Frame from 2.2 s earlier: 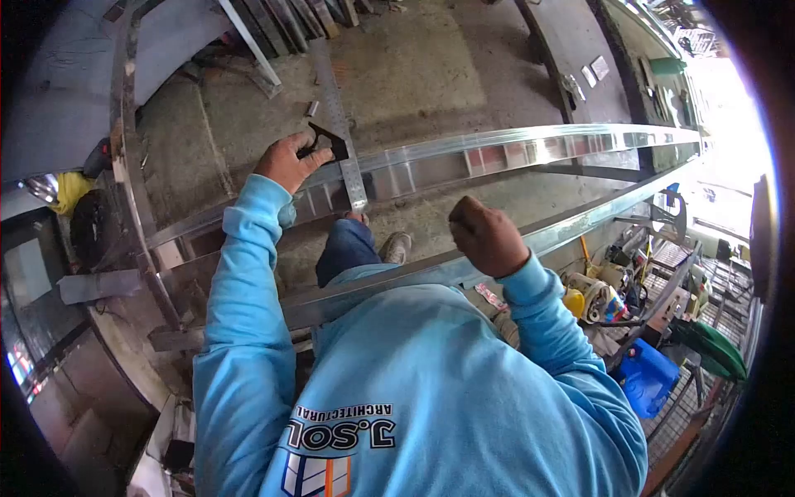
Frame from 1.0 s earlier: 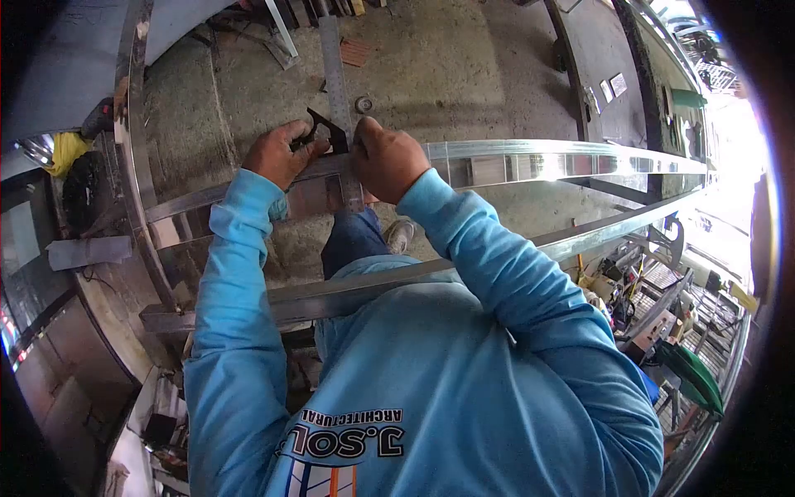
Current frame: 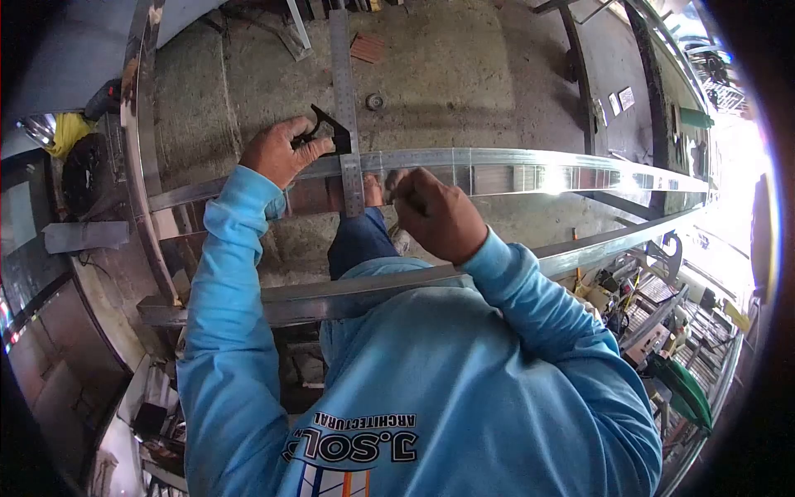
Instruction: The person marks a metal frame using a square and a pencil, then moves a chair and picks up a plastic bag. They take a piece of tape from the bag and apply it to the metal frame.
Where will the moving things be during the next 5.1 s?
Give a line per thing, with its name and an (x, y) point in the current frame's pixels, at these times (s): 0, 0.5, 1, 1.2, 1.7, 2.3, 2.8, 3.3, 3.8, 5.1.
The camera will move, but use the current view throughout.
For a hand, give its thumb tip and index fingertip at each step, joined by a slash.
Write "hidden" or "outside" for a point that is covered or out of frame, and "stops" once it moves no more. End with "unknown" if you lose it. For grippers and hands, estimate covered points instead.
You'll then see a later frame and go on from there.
combination square with black head: (343, 122) (343, 122) (292, 127) (267, 133) (269, 133) (270, 137) (271, 130) (257, 135) (254, 140) (215, 147)
black marking pencil: (412, 199) (366, 150) (493, 290) (454, 301) (368, 285) (290, 185) (279, 163) (319, 232) (296, 221) (312, 229)
left hand: (331, 146)/(304, 125) (332, 145)/(306, 125) (281, 152)/(255, 129) (255, 158)/(236, 140) (257, 167)/(239, 141) (256, 168)/(238, 141) (258, 168)/(242, 142) (242, 171)/(230, 144) (240, 172)/(226, 140) (203, 184)/(191, 153)
right hand: (402, 204)/(408, 194) (359, 167)/(365, 156) (480, 290)/(484, 288) (443, 299)/(446, 297) (348, 290)/(354, 277) (285, 182)/(298, 172) (280, 162)/(291, 153) (308, 238)/(318, 223) (285, 216)/(295, 203) (305, 225)/(308, 218)

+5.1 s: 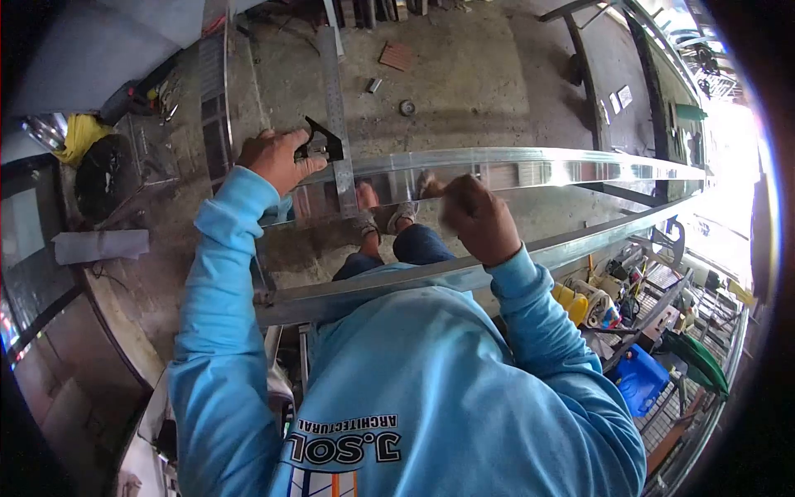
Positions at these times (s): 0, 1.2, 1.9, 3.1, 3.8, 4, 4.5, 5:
combination square with black head: (335, 130) (305, 139) (305, 137) (298, 137) (250, 147) (224, 248) (322, 219) (331, 238)
black marking pencil: (457, 205) (354, 192) (329, 175) (359, 197) (401, 192) (399, 199) (428, 235) (511, 236)
left hand: (325, 165)/(299, 135) (293, 174)/(270, 143) (293, 171)/(272, 140) (282, 176)/(264, 145) (238, 194)/(234, 173) (259, 257)/(262, 241) (370, 219)/(349, 210) (346, 214)/(359, 201)
right hand: (452, 201)/(451, 196) (342, 193)/(353, 183) (323, 179)/(330, 169) (349, 204)/(362, 193) (390, 199)/(388, 188) (393, 211)/(383, 200) (419, 242)/(413, 232) (500, 238)/(493, 233)

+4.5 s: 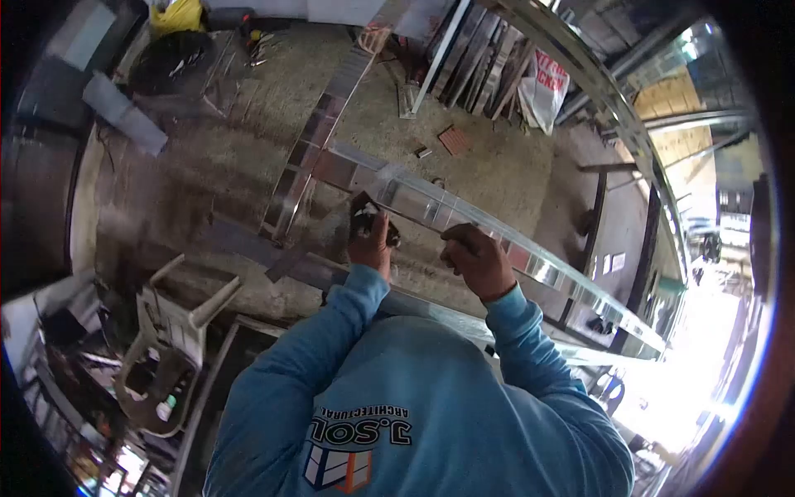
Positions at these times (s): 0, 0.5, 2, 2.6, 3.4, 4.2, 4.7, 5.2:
combination square with black head: (354, 214) (360, 226) (369, 235) (372, 233) (468, 286) (542, 383) (561, 408) (577, 401)
black marking pencil: (460, 245) (507, 283) (365, 176) (397, 130) (523, 327) (529, 408) hidden hidden
left hand: (392, 235)/(378, 220) (389, 212)/(395, 215) (394, 209)/(409, 221) (397, 211)/(415, 221) (493, 318)/(482, 318) (534, 408)/(521, 410) (552, 435)/(543, 429) (569, 423)/(563, 418)
right hand: (453, 245)/(447, 240) (499, 279)/(494, 276) (391, 169)/(370, 170) (421, 121)/(410, 121) (507, 340)/(511, 333) (548, 417)/(551, 406) (552, 438)/(545, 432) (572, 426)/(569, 425)

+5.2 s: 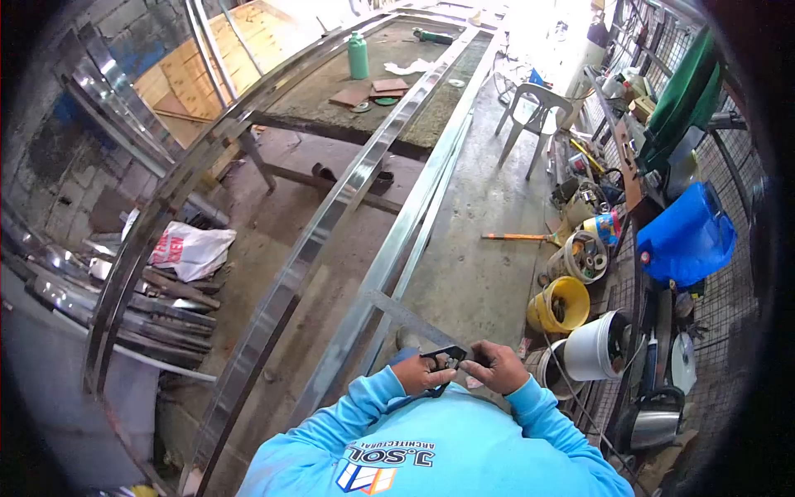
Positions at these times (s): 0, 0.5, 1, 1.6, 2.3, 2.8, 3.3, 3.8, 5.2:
combination square with black head: (429, 335) (486, 210) (499, 149) (489, 94) (458, 87) stops
black marking pencil: hidden hidden hidden (432, 80) (423, 82) (414, 88) hidden hidden hidden
long shiny metal tube: (342, 199) (342, 199) (342, 199) (342, 199) (342, 199) (342, 199) (406, 110) (407, 111) (420, 59)
left hand: (454, 374)/(446, 376) (509, 228)/(505, 239) (518, 154)/(514, 169) (438, 76)/(435, 83) (425, 80)/(422, 84) (415, 85)/(411, 90) (403, 90)/(400, 106) (397, 87)/(399, 104) (396, 59)/(388, 77)
right hand: (464, 367)/(473, 354) (520, 234)/(525, 225) (531, 154)/(532, 153) (510, 88)/(512, 86) (463, 75)/(455, 75) (459, 63)/(454, 62) (442, 74)/(423, 77) (441, 72)/(423, 70) (438, 55)/(424, 53)

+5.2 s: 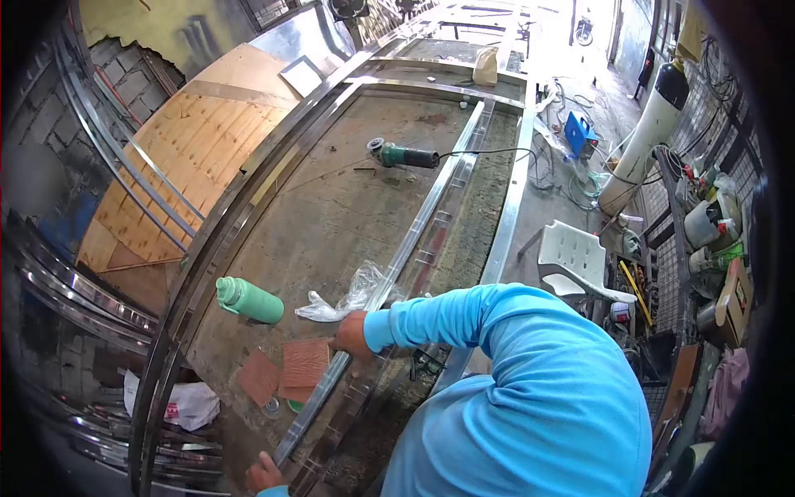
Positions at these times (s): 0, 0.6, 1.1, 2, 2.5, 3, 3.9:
long shiny metal tube: (325, 385) (315, 435) (267, 442) (165, 398) (182, 305) (203, 297) (220, 300)
left hand: (264, 450)/(268, 462) outside outside (145, 414)/(155, 422) (182, 466)/(181, 463) outside outside
right hand: (361, 372)/(341, 347) (313, 478)/(289, 462) (253, 488)/(232, 474) (182, 342)/(175, 319) (187, 301)/(184, 291) (225, 261)/(216, 258) (243, 273)/(232, 263)

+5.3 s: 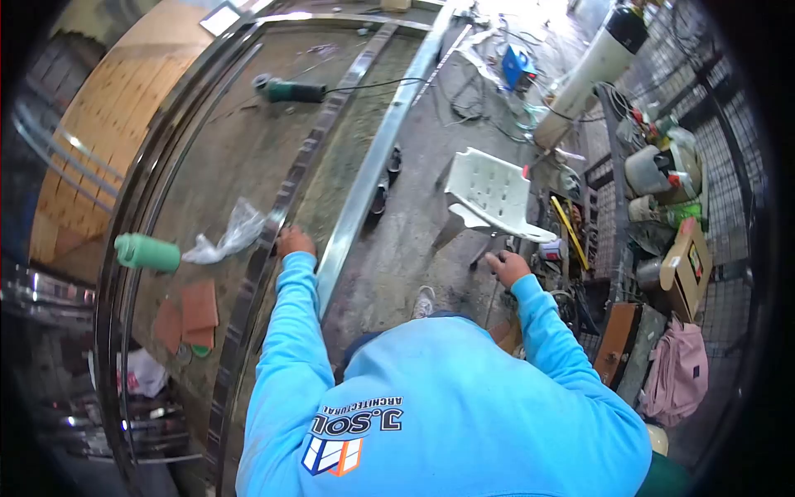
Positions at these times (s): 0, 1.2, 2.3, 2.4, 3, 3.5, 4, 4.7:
white plastic chair: (491, 199) (519, 221) (561, 223) (561, 223) (561, 223) hidden hidden hidden
translucent plastic bag: (665, 130) (665, 130) (681, 113) (681, 117) (701, 102) (637, 66) (590, 66) (568, 83)
left hand: (302, 234)/(296, 230) (349, 134)/(348, 131) (434, 38)/(423, 40) (463, 31)/(454, 32) (574, 57)/(573, 56) (624, 66)/(629, 65) (588, 50)/(589, 55) (568, 61)/(572, 61)
right hand: (488, 258)/(495, 261) (553, 274)/(555, 288) (690, 142)/(698, 146) (688, 144)/(695, 144) (710, 126)/(714, 137) (648, 76)/(648, 79) (604, 58)/(603, 62) (570, 70)/(558, 69)

